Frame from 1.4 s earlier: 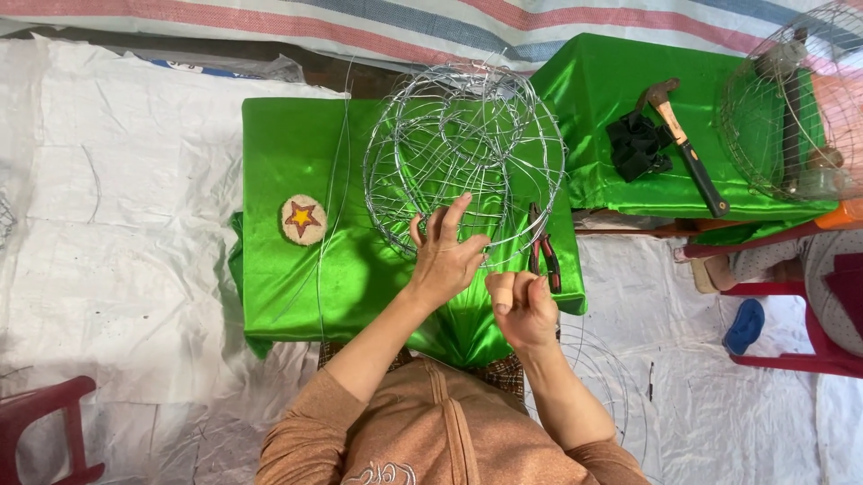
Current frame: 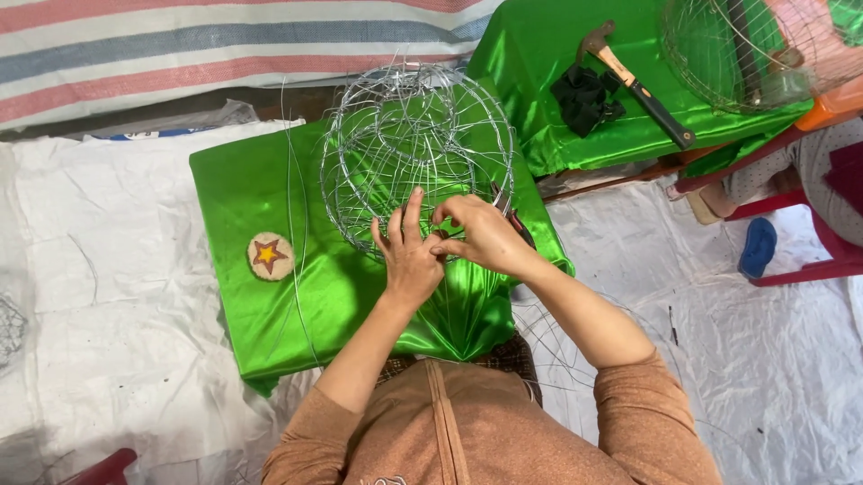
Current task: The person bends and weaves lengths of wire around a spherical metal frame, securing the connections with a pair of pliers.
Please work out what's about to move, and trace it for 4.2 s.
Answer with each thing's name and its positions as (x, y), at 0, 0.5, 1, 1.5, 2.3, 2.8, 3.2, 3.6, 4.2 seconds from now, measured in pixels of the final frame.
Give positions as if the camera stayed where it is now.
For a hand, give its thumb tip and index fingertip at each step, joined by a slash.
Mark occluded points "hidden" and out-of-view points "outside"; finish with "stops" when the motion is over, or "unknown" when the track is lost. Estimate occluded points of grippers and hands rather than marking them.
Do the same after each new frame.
red and black handled pliers: (512, 220) (512, 220) (510, 218) (539, 246) (507, 258) (499, 244) (497, 246) (493, 241) (494, 230)
left hand: (446, 236)/(437, 243) (442, 235)/(436, 251) (435, 224)/(429, 214) (439, 231)/(436, 234) (445, 221)/(444, 234) (441, 217)/(447, 227) (444, 214)/(455, 217) (437, 206)/(446, 204) (433, 203)/(445, 206)
right hand: (436, 254)/(437, 223) (428, 224)/(440, 217) (509, 246)/(519, 243) (523, 254)/(531, 261) (539, 289)/(537, 274) (541, 258)/(537, 248) (539, 259)/(535, 249) (534, 258)/(529, 247) (541, 247)/(535, 234)

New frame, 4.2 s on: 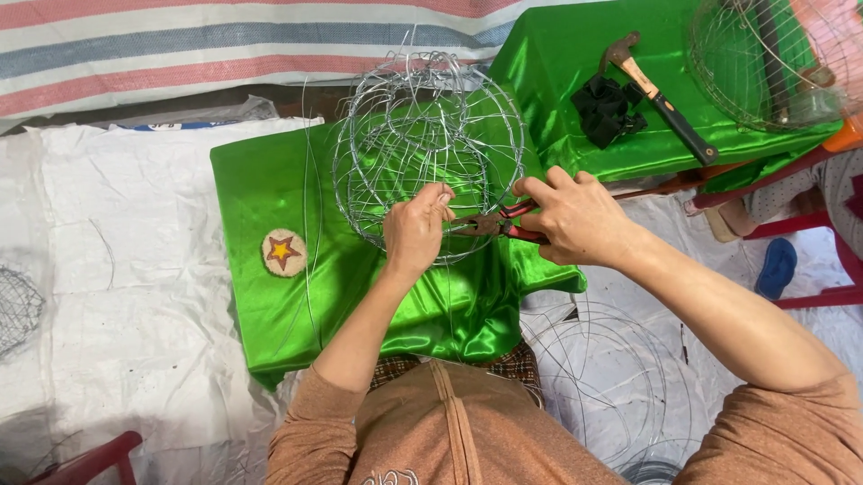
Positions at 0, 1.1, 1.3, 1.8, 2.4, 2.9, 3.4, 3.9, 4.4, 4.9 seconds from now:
red and black handled pliers: (502, 224) (489, 214) (489, 215) (491, 214) (505, 214) (503, 214) (504, 208) (509, 212) (508, 210) (584, 204)
left hand: (442, 193)/(454, 197) (445, 200)/(455, 205) (444, 200)/(453, 206) (437, 196)/(449, 200) (438, 192)/(451, 195) (436, 192)/(450, 195) (451, 193)/(461, 195) (454, 166)/(470, 164) (441, 143)/(453, 135) (447, 170)/(457, 153)
right hand: (547, 243)/(542, 230) (526, 208)/(529, 206) (522, 206)/(524, 202) (524, 198)/(529, 202) (532, 217)/(531, 215) (527, 216)/(527, 217) (525, 208)/(527, 210) (529, 209)/(530, 211) (527, 207)/(527, 210) (582, 240)/(577, 225)

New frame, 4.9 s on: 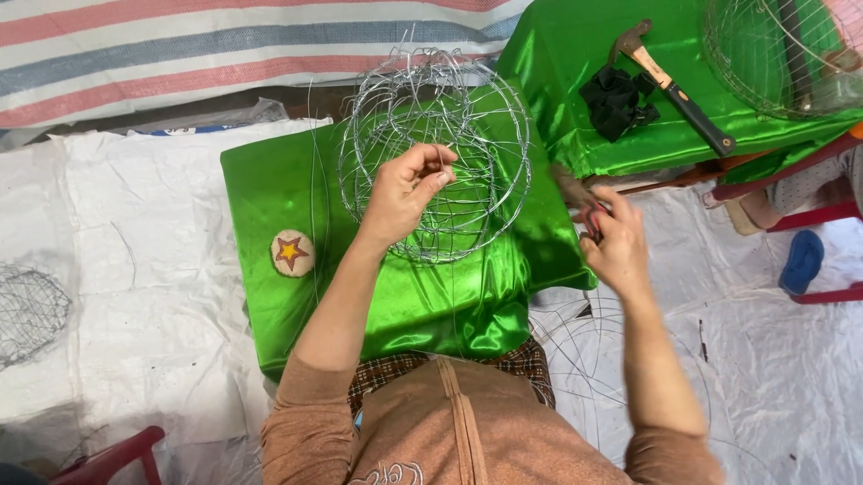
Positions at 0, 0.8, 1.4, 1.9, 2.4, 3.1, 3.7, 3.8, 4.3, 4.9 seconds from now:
spherical silver wire frame: (434, 156) (438, 152) (433, 146) (437, 138) (439, 126) stops
red and black handled pliers: (587, 206) (522, 224) (524, 231) stops
left hand: (445, 174)/(455, 157) (452, 136)/(451, 108) (453, 128)/(438, 94) (422, 206)/(420, 189) (434, 255)/(432, 238) (455, 280)/(453, 260) stops
right hand: (587, 242)/(582, 226) (513, 244)/(527, 238) (447, 165)/(464, 134) (450, 149)/(460, 150) (459, 132)/(469, 128) (455, 140)/(462, 104) (453, 132)/(461, 76) (454, 132)/(459, 76) (456, 133)/(457, 78) (456, 128)/(463, 72)

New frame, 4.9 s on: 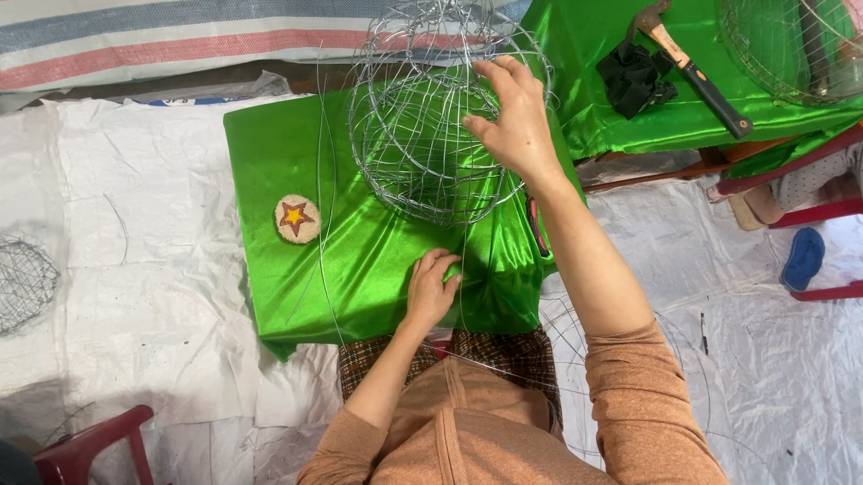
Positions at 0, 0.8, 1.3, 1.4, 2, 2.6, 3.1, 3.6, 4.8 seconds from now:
spherical silver wire frame: (449, 110) (449, 115) (444, 122) (441, 122) (449, 130) (447, 134) (445, 138) (443, 131) (452, 135)
left hand: (459, 277)/(458, 258) (444, 191)/(441, 174) (461, 137)/(455, 125) (458, 139)/(458, 128) (462, 157)/(474, 155) (435, 150)/(438, 140) (468, 181)/(462, 173) (460, 157)/(455, 166) (454, 159)/(434, 113)
right hand: (467, 120)/(477, 63) (463, 117)/(475, 80) (477, 109)/(479, 92) (482, 98)/(473, 90) (467, 117)/(467, 105) (450, 119)/(465, 114) (450, 120)/(458, 120) (464, 126)/(459, 108) (470, 135)/(457, 127)

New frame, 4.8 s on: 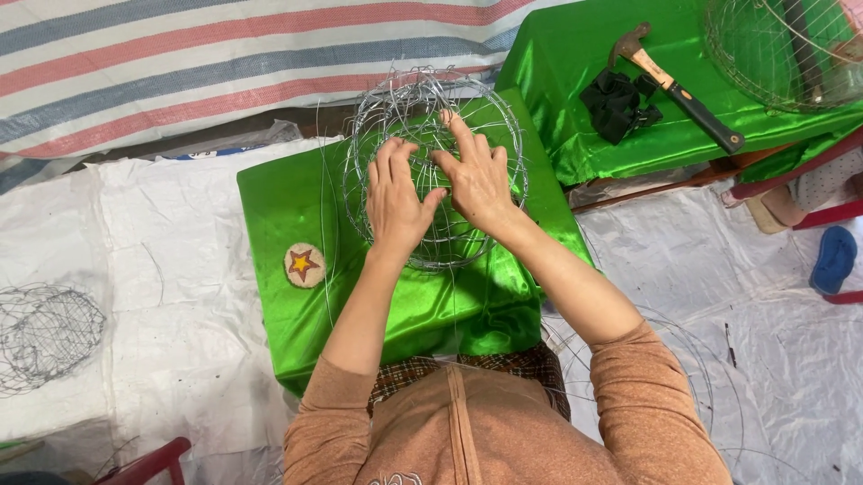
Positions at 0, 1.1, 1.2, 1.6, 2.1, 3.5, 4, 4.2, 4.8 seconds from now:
right hand: (453, 167)/(440, 160) (462, 196)/(454, 200) (456, 199)/(449, 204) (443, 210)/(452, 172) (454, 190)/(443, 189) (424, 162)/(435, 158) (430, 156)/(442, 136) (432, 154)/(446, 155) (428, 150)/(428, 147)

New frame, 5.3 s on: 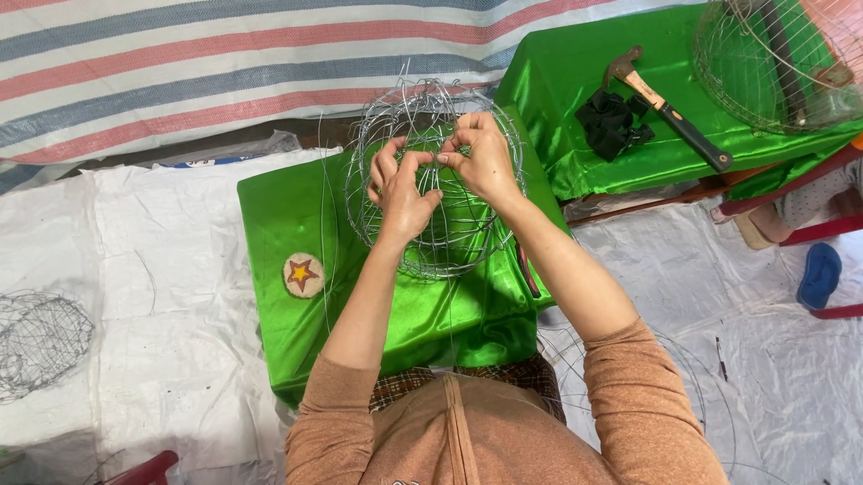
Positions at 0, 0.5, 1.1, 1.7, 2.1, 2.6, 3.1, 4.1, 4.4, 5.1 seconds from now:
left hand: (438, 193)/(432, 164) (425, 176)/(428, 167) (427, 180)/(428, 172) (419, 158)/(421, 160) (418, 149)/(424, 152) (419, 151)/(422, 149) (421, 137)/(424, 134) (405, 207)/(367, 174) (428, 187)/(411, 173) (425, 149)/(422, 136)
right hand: (441, 155)/(448, 157) (433, 159)/(440, 160) (435, 160)/(441, 160) (437, 160)/(431, 154) (450, 153)/(439, 153) (451, 158)/(429, 153) (450, 158)/(435, 141) (489, 232)/(515, 200) (459, 230)/(477, 191) (481, 212)/(466, 209)

